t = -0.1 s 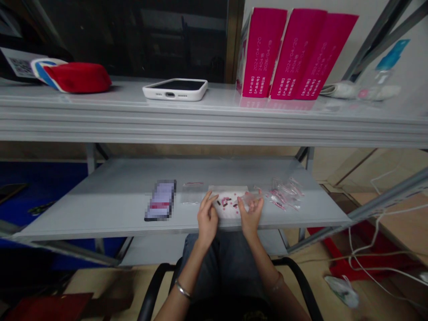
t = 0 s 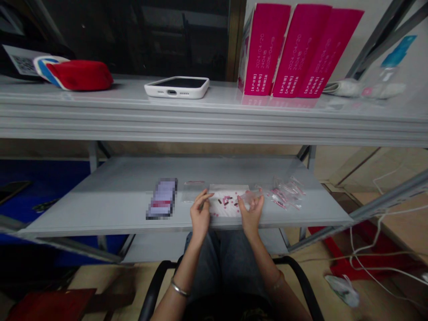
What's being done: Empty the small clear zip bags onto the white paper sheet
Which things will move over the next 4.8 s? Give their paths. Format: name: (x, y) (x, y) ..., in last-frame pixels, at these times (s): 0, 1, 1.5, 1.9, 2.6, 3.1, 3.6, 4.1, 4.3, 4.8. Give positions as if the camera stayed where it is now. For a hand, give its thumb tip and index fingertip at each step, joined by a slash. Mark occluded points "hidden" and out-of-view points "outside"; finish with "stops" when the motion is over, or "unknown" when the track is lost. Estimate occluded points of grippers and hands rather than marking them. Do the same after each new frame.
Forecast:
small clear zip bag: (251, 197) (190, 193) stops
small clear zip bag: hidden hidden hidden hidden (288, 201) (255, 205) (234, 210) (228, 216) (228, 223) (233, 221)
left hand: (208, 200)/(214, 196) (193, 202)/(179, 196) (191, 203)/(195, 192) (228, 203)/(230, 191) (260, 215)/(261, 203) (246, 197)/(245, 206) (231, 204)/(228, 217) (229, 202)/(225, 218) (234, 204)/(230, 219) (235, 214)/(227, 225)
right hand: (240, 199)/(259, 189) (202, 196)/(194, 185) (202, 201)/(198, 197) (240, 186)/(234, 179) (291, 196)/(294, 194) (262, 201)/(260, 203) (240, 199)/(244, 202) (231, 211)/(226, 223) (230, 212)/(226, 226) (234, 221)/(244, 229)

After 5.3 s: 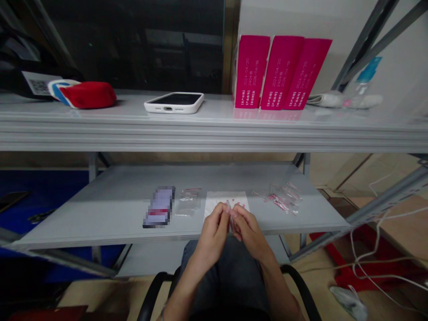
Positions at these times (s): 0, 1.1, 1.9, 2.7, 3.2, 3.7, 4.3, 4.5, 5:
small clear zip bag: (231, 218) (227, 211) (241, 209) (260, 200) (272, 194) (260, 197) (258, 197) stops
left hand: (230, 210)/(232, 219) (224, 215)/(229, 203) (219, 205)/(223, 203) (231, 209)/(236, 201) (208, 193)/(212, 191) (207, 187)/(215, 191) (210, 188)/(221, 191) (210, 187)/(221, 191) (225, 199)/(224, 192)
right hand: (231, 212)/(233, 225) (234, 212)/(229, 216) (234, 212)/(249, 197) unknown

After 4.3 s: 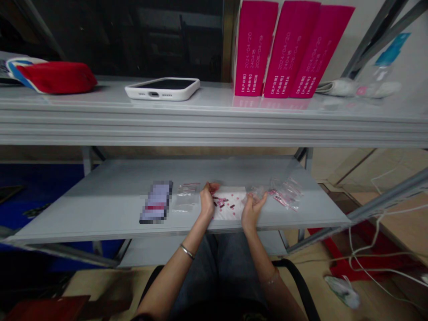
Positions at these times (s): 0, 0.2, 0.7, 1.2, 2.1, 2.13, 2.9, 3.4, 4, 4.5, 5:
small clear zip bag: (257, 193) (256, 193) (256, 190) (198, 188) (191, 192) (190, 192) (192, 195) (190, 192) (188, 195) stops
small clear zip bag: hidden hidden hidden hidden hidden hidden hidden hidden hidden (288, 196) (275, 191)
left hand: (208, 183)/(219, 186) (208, 182)/(219, 186) (223, 195)/(223, 188) (191, 195)/(189, 188) (189, 197)/(192, 193) (189, 197)/(192, 193) (191, 194)/(191, 192) (200, 198)/(202, 191) (206, 214)/(209, 210) (214, 215)/(218, 209) (222, 210)/(226, 203)
right hand: (252, 194)/(266, 192) (253, 195)/(267, 193) (247, 192)/(266, 188) (204, 190)/(213, 178) (185, 218)/(183, 205) (186, 218)/(183, 205) (204, 201)/(196, 198) (210, 215)/(211, 209) (294, 199)/(302, 198) (293, 198)/(295, 198) (283, 193)/(281, 191)

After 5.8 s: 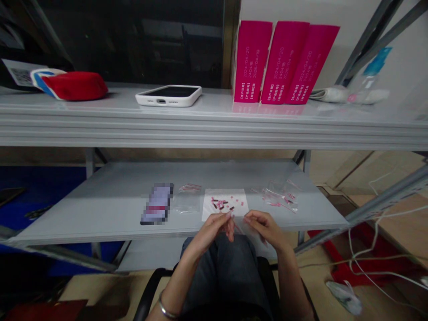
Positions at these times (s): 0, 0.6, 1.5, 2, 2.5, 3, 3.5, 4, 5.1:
small clear zip bag: (243, 226) (233, 235) (225, 236) (224, 239) (230, 221) (226, 221) (232, 218) (244, 207) (255, 202)
left hand: (231, 213)/(234, 232) (232, 227)/(227, 237) (232, 234)/(219, 240) (227, 227)/(220, 236) (228, 225)/(226, 234) (223, 221)/(229, 221) (224, 225)/(236, 214) (218, 210)/(227, 206) (217, 196)/(216, 206)
right hand: (247, 219)/(246, 225) (238, 219)/(242, 216) (224, 231)/(222, 243) (225, 227)/(227, 237) (231, 225)/(234, 235) (228, 226)/(227, 234) (238, 213)/(230, 211) (235, 214)/(253, 197) (243, 208)/(263, 195)

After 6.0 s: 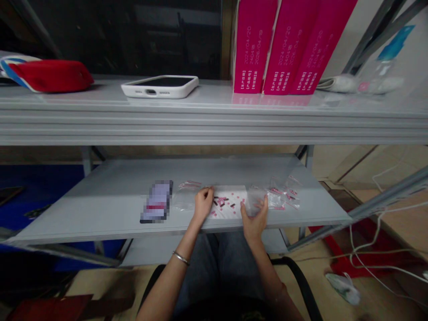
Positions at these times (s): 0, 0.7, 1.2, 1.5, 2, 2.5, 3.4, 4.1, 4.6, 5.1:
small clear zip bag: (255, 200) (254, 200) (255, 199) (247, 199) (232, 196) (184, 194) (182, 198) (187, 197) stops
small clear zip bag: hidden hidden hidden hidden hidden hidden hidden (275, 197) (254, 216) (243, 226)
left hand: (213, 189)/(214, 199) (204, 185)/(218, 189) (204, 198)/(206, 193) (203, 207)/(207, 203) (208, 206)/(209, 202) (184, 207)/(188, 201) (195, 216)/(196, 208) (207, 203)/(210, 199) (247, 205)/(244, 208) (238, 217)/(234, 226)
right hand: (244, 205)/(267, 196) (243, 204)/(268, 197) (243, 204)/(268, 196) (236, 203)/(261, 188) (227, 203)/(238, 184) (200, 192)/(187, 184) (185, 195)/(185, 188) (270, 201)/(274, 196) (260, 208)/(255, 210) (247, 211)/(245, 218)

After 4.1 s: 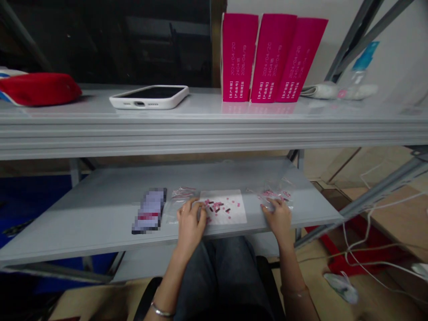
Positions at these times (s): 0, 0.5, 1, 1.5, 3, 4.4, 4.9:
small clear zip bag: (271, 201) (250, 221) (239, 232) (227, 241) (222, 225) (235, 203) (251, 201)
left hand: (203, 210)/(206, 206) (243, 210)/(240, 214) (234, 223)/(231, 232) (229, 231)/(225, 245) (221, 237)/(229, 221) (230, 222)/(227, 206) (227, 207)/(226, 199)
right hand: (266, 205)/(269, 199) (256, 213)/(251, 215) (242, 217)/(241, 223) (227, 230)/(220, 242) (231, 236)/(220, 244) (226, 206)/(242, 193) (245, 202)/(256, 196)

